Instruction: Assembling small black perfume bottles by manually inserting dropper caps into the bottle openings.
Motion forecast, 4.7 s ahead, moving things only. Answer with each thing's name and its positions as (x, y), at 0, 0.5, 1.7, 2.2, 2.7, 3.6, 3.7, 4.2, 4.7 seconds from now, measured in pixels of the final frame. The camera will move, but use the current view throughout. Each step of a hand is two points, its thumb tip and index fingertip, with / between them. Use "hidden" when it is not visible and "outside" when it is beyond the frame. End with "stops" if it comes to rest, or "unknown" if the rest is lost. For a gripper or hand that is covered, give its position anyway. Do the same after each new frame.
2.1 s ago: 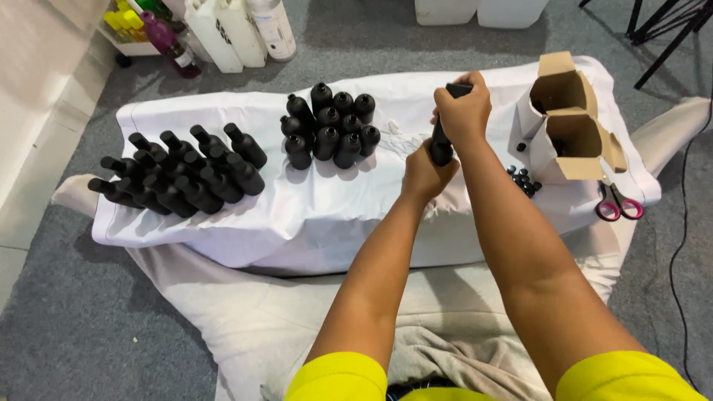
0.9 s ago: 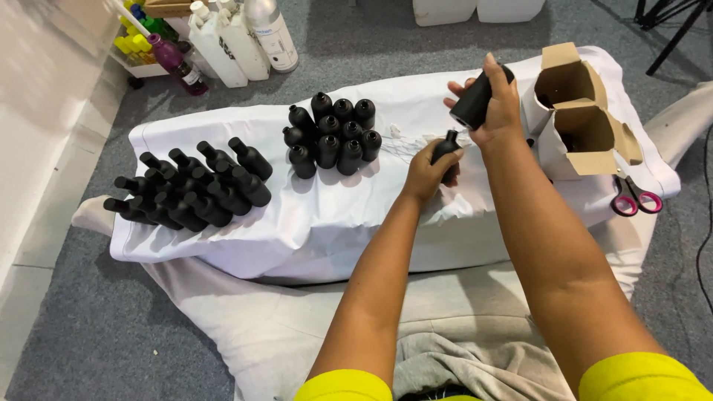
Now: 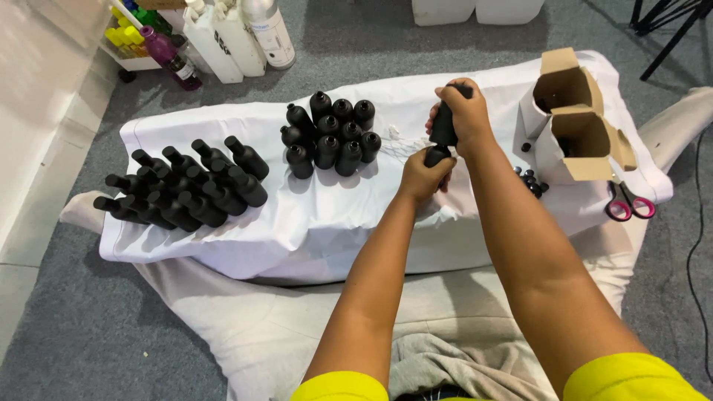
small black perfume bottle: (436, 159) (435, 161) (437, 162) (436, 162) (437, 163) (449, 164) (453, 166) (457, 168) (453, 160)
black cylindrical pressing tool: (449, 116) (452, 121) (454, 124) (451, 124) (453, 126) (504, 84) (504, 82) (503, 111) (509, 115)
left hand: (452, 163)/(446, 174) (452, 165)/(446, 172) (456, 167)/(449, 170) (456, 167)/(448, 170) (456, 169)/(448, 167) (471, 171)/(459, 167) (472, 174)/(463, 170) (474, 178)/(467, 162) (476, 167)/(461, 150)
right hand: (437, 90)/(447, 88) (447, 91)/(458, 89) (448, 92)/(458, 92) (446, 95)/(456, 93) (447, 97)/(459, 94) (500, 62)/(518, 42) (492, 70)/(516, 46) (493, 109)/(504, 85) (528, 101)/(528, 89)

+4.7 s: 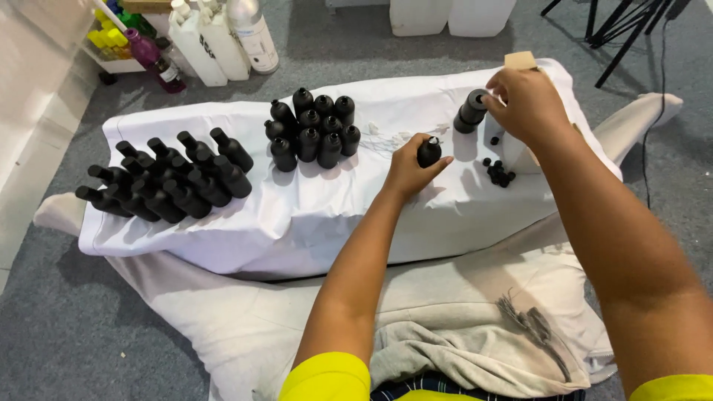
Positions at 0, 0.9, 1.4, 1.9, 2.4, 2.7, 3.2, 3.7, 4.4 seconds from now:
small black perfume bottle: (428, 154) (419, 164) stops
small black dropper insert: (495, 140) hidden hidden (449, 127) (446, 124) (440, 129) (435, 141) (427, 150) (427, 155)
left hand: (448, 159)/(434, 145) (441, 171)/(426, 147) (442, 170)/(427, 151) (441, 172)/(428, 151) (437, 171)/(424, 137) (435, 170)/(426, 138) (436, 170)/(422, 150) stops
right hand: (492, 98)/(491, 88) (488, 145)/(490, 151) (488, 146)/(487, 159) (452, 133)/(448, 124) (451, 122)/(446, 114) (447, 126)/(440, 120) (441, 137)/(435, 133) (432, 142)/(427, 138) (427, 149)/(426, 146)

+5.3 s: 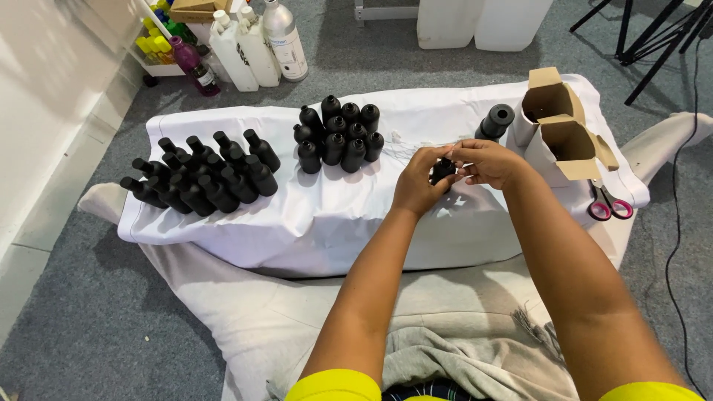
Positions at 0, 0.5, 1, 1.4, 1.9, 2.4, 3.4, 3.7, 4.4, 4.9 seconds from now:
left hand: (459, 177)/(450, 147) (458, 177)/(448, 149) (458, 177)/(449, 149) (458, 173)/(439, 133) (459, 175)/(440, 138) (459, 173)/(441, 144) (458, 176)/(442, 142) (458, 174)/(449, 139) (458, 174)/(446, 138) (457, 174)/(439, 135)
right hand: (447, 152)/(452, 157) (446, 152)/(452, 156) (446, 151)/(451, 156) (451, 151)/(449, 146) (452, 145)/(451, 142) (453, 147)/(451, 143) (452, 149)/(451, 149) (448, 147)/(452, 149) (447, 149)/(449, 152) (453, 148)/(449, 141)

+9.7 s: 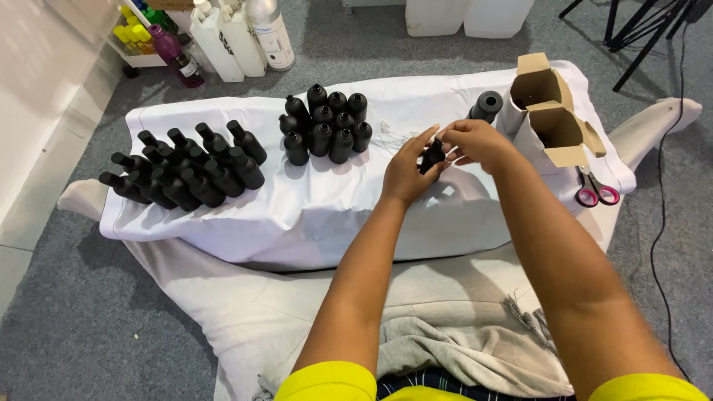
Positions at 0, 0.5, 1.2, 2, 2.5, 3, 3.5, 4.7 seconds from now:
black bottle cap: hidden hidden hidden hidden hidden (541, 86) (451, 134) (462, 133)
left hand: (445, 164)/(436, 126) (449, 166)/(441, 139) (450, 165)/(438, 140) (449, 165)/(436, 148) (450, 166)/(437, 149) (448, 165)/(436, 148) (448, 171)/(438, 147) (445, 158)/(430, 144)
right hand: (443, 139)/(441, 139) (557, 124)/(554, 137) (534, 153)/(538, 152) (544, 141)/(542, 150) (541, 137)/(544, 143) (548, 89)/(538, 96) (456, 139)/(453, 130) (462, 145)/(465, 127)

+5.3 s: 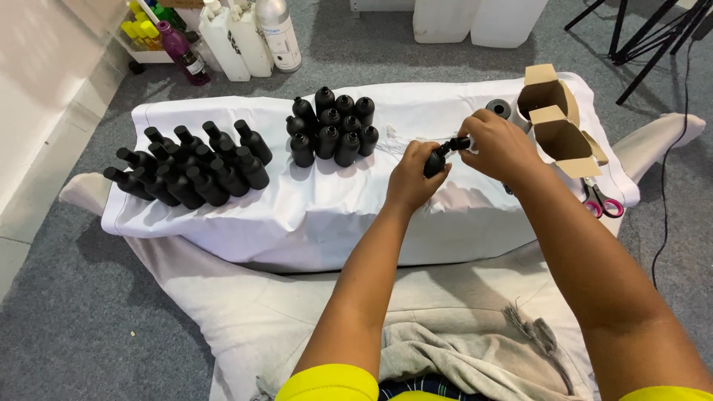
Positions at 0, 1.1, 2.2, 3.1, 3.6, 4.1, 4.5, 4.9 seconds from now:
small black perfume bottle: (433, 164) (431, 166) (431, 166) (435, 170) (432, 148) (435, 127) (433, 142) (432, 152)
left hand: (450, 168)/(439, 149) (442, 172)/(436, 162) (447, 171)/(432, 165) (439, 176)/(432, 166) (423, 119)/(442, 145) (432, 104)/(432, 120) (420, 112)/(431, 139) (451, 157)/(442, 153)
right hand: (468, 154)/(465, 137) (450, 157)/(446, 149) (428, 148)/(443, 160) (441, 145)/(442, 161) (447, 122)/(467, 144) (464, 107)/(456, 138) (455, 112)/(468, 146) (459, 121)/(468, 155)

